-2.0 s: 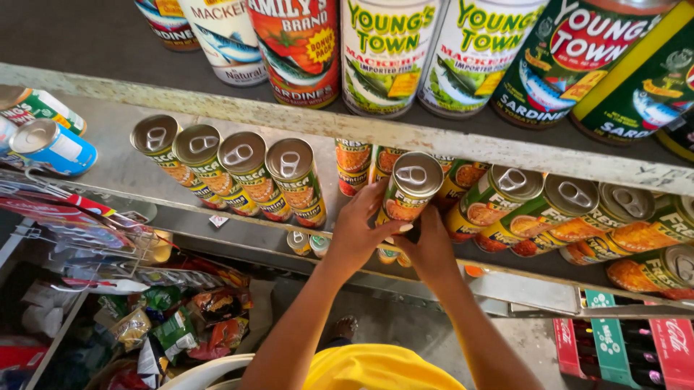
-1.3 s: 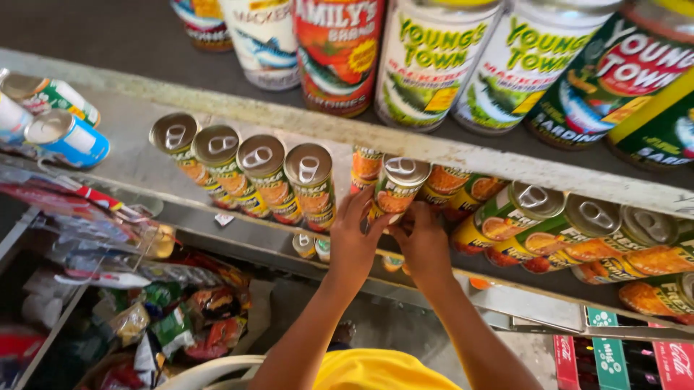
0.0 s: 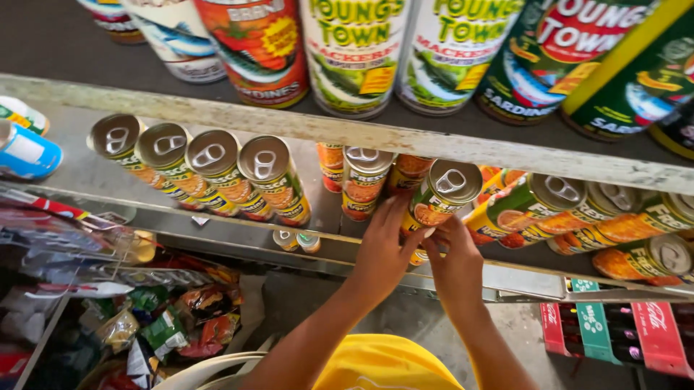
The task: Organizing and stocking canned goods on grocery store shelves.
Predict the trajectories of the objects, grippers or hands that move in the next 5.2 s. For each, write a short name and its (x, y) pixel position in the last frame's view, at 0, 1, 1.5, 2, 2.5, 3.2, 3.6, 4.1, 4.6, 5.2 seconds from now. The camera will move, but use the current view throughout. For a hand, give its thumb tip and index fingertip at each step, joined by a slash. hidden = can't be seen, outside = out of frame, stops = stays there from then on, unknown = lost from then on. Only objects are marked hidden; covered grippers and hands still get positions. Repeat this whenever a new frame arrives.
stack of Fresca tuna and Argentina cans: (436, 200) (426, 178) stops
stack of Fresca tuna and Argentina cans: (523, 208) (523, 208) (548, 205) (501, 208) (461, 193) (468, 178) stops
green Fresca tuna can: hidden hidden hidden hidden hidden hidden hidden outside outside (544, 260)
orange-yellow labelled can: hidden hidden hidden hidden hidden hidden hidden outside outside (529, 205)
left hand: (425, 229)/(405, 196) (374, 237)/(365, 217) (534, 235)/(519, 186) (483, 238)/(469, 192) (446, 262)/(429, 217) (476, 255)/(479, 221) (499, 254)/(508, 219) (479, 248)/(481, 217) (479, 248)/(483, 218) (549, 293)/(555, 215)
right hand: (424, 238)/(438, 213) (408, 232)/(425, 215) (521, 259)/(539, 244) (477, 247)/(492, 223) (445, 228)/(457, 204) (552, 256)/(560, 238) outside outside outside (521, 251)/(537, 204)

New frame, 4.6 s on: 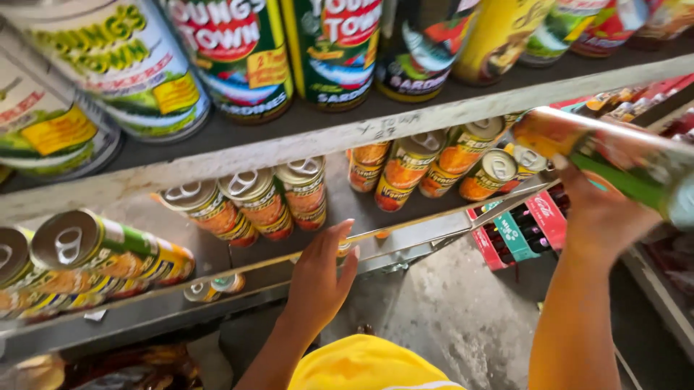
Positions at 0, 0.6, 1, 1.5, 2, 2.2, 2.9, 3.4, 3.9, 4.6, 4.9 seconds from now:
green Fresca tuna can: (634, 168) (375, 258) (295, 287) (356, 226) (354, 219) (355, 219) (366, 208) (403, 171) (406, 168) (371, 186) (365, 189)
orange-yellow labelled can: (548, 132) (345, 211) (405, 243) (446, 213) (427, 209) (425, 210) (412, 221) stops
green Fresca tuna can: (412, 159) (412, 159) (412, 159) (412, 159) (412, 159) (412, 159) (474, 163) (468, 182) (473, 177) (461, 171) (448, 175)
Argentina meat can: (393, 195) (393, 195) (393, 195) (393, 195) (393, 195) (393, 195) hidden hidden (389, 203) (363, 223) (360, 227)
left hand: (355, 251)/(348, 223) (402, 276)/(367, 212) (378, 301)/(321, 231) (386, 239)/(352, 201) (378, 229)/(353, 194) (380, 229)/(354, 193) (405, 220)/(361, 174) (418, 185)/(382, 148) (411, 204)/(373, 179) (382, 222)/(347, 189) (381, 225)/(342, 192)
right hand: (564, 165)/(634, 146) (381, 243)/(380, 196) (403, 263)/(424, 202) (447, 226)/(481, 192) (426, 211)/(444, 177) (422, 215)/(446, 177) (454, 176)/(531, 154) (442, 191)/(502, 162) (448, 187)/(515, 155) (437, 192)/(500, 150) (427, 194)/(488, 151)

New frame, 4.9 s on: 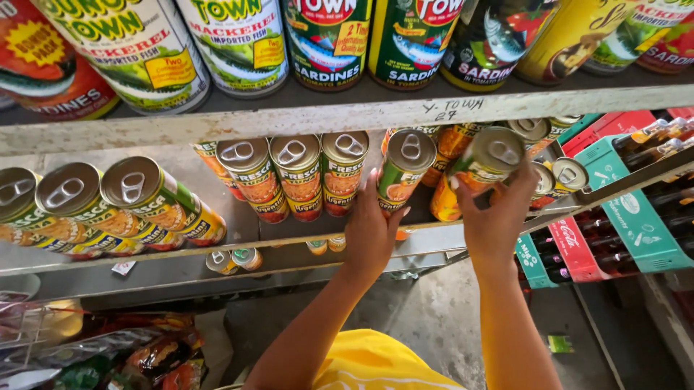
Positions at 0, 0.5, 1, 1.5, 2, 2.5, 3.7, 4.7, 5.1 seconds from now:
orange-yellow labelled can: (448, 199) (448, 199) (455, 181) (444, 187) (440, 196) stops
green Fresca tuna can: (488, 159) (496, 158) (530, 163) (478, 150) (472, 159) stops
Argentina meat can: (390, 205) (386, 201) (386, 201) (386, 201) (386, 201) (391, 205) (391, 197) (376, 202) (380, 204)
left hand: (406, 209)/(373, 172) (442, 242)/(433, 208) (443, 199)/(446, 171) (444, 213)/(423, 170) (401, 237)/(382, 201) (404, 211)/(383, 178) (399, 210)/(375, 179) (388, 253)/(365, 212) (383, 247)/(372, 208)
right hand: (456, 183)/(526, 145) (466, 181)/(517, 154) (490, 179)/(553, 163) (454, 173)/(499, 147) (463, 178)/(508, 154) (414, 182)/(415, 137) (404, 193)/(419, 168) (385, 203)/(402, 178) (410, 217)/(418, 185)

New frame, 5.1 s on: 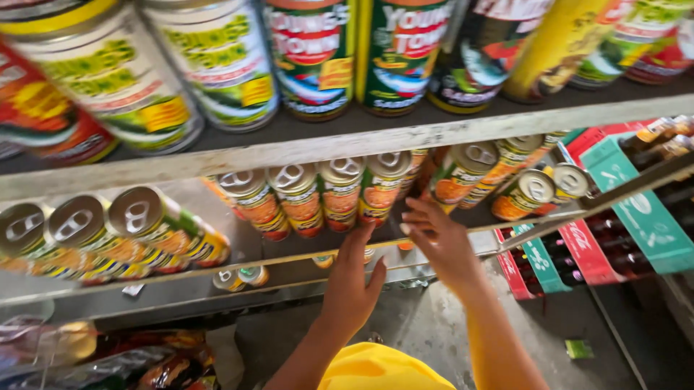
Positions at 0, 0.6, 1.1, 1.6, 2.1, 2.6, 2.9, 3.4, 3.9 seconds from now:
orange-yellow labelled can: (437, 202) (437, 202) (437, 202) (437, 202) (443, 214) (490, 210) (609, 181) (567, 143) (560, 150)
green Fresca tuna can: (462, 171) (462, 171) (462, 171) (462, 171) (470, 173) (586, 203) outside (649, 135) hidden
green Fresca tuna can: hidden (538, 154) (597, 150) (442, 261) (419, 253) (411, 243) (432, 249) (455, 239) (460, 237)
left hand: (383, 262)/(370, 224) (427, 276)/(429, 244) (463, 280)/(456, 249) (467, 283)/(438, 248) (440, 271)/(421, 242) (430, 266)/(410, 228) (451, 272)/(434, 234) (478, 258)/(453, 223) (484, 255)/(455, 223)
right hand: (409, 231)/(416, 199) (514, 170)/(551, 134) (579, 175)/(611, 155) (506, 248)/(498, 212) (444, 210)/(467, 184) (514, 229)/(539, 204) (647, 181)/(678, 159) (602, 150)/(631, 161) (565, 138)/(573, 119)

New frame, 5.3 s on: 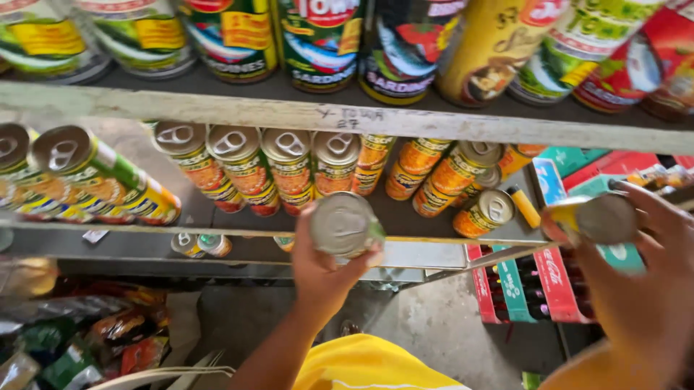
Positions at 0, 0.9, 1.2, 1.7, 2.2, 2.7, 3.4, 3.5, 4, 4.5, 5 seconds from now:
green Fresca tuna can: (346, 226) (306, 249) (334, 240) (414, 236) (405, 175) (393, 177) (401, 174) (401, 172) (387, 179) stops
Argentina meat can: (591, 220) (379, 209) (379, 204) (379, 199) (375, 217) (366, 223) (379, 218) (379, 217) (370, 227) stops
left hand: (375, 255)/(335, 205) (337, 275)/(299, 233) (363, 270)/(330, 223) (428, 275)/(403, 203) (390, 268)/(361, 219) (389, 263)/(357, 212) (399, 248)/(361, 201) (398, 248)/(362, 201) (390, 257)/(353, 207) (387, 262)/(353, 212) (383, 261)/(355, 215)
right hand: (574, 237)/(623, 190) (394, 222)/(392, 186) (383, 220)/(400, 183) (400, 265)/(408, 217) (383, 206)/(411, 174) (377, 217)/(400, 177) (393, 210)/(414, 181) (393, 210)/(411, 182) (377, 214)/(393, 183) (378, 218)/(389, 180) (378, 217)/(387, 185)

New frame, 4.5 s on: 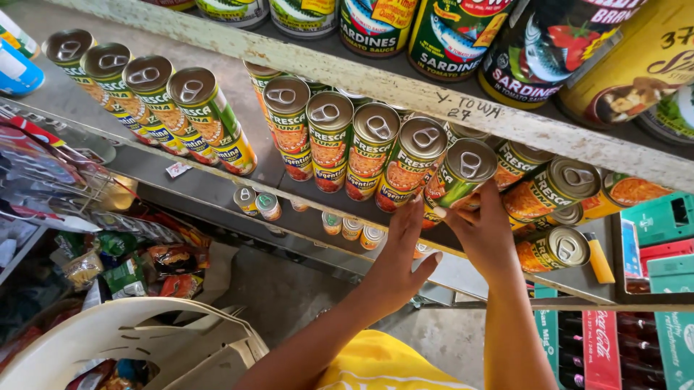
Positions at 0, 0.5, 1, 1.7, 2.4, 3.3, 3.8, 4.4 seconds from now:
left hand: (440, 256)/(419, 199) (435, 254)/(418, 203) (431, 245)/(412, 202) (437, 225)/(419, 199) (437, 221)/(416, 205) (381, 232)/(361, 207) (157, 156)/(108, 133) outside
right hand: (440, 212)/(462, 178) (438, 212)/(455, 183) (443, 208)/(457, 183) (446, 206)/(460, 179) (446, 206)/(463, 183) (466, 221)/(513, 199) (346, 201)/(357, 185) outside

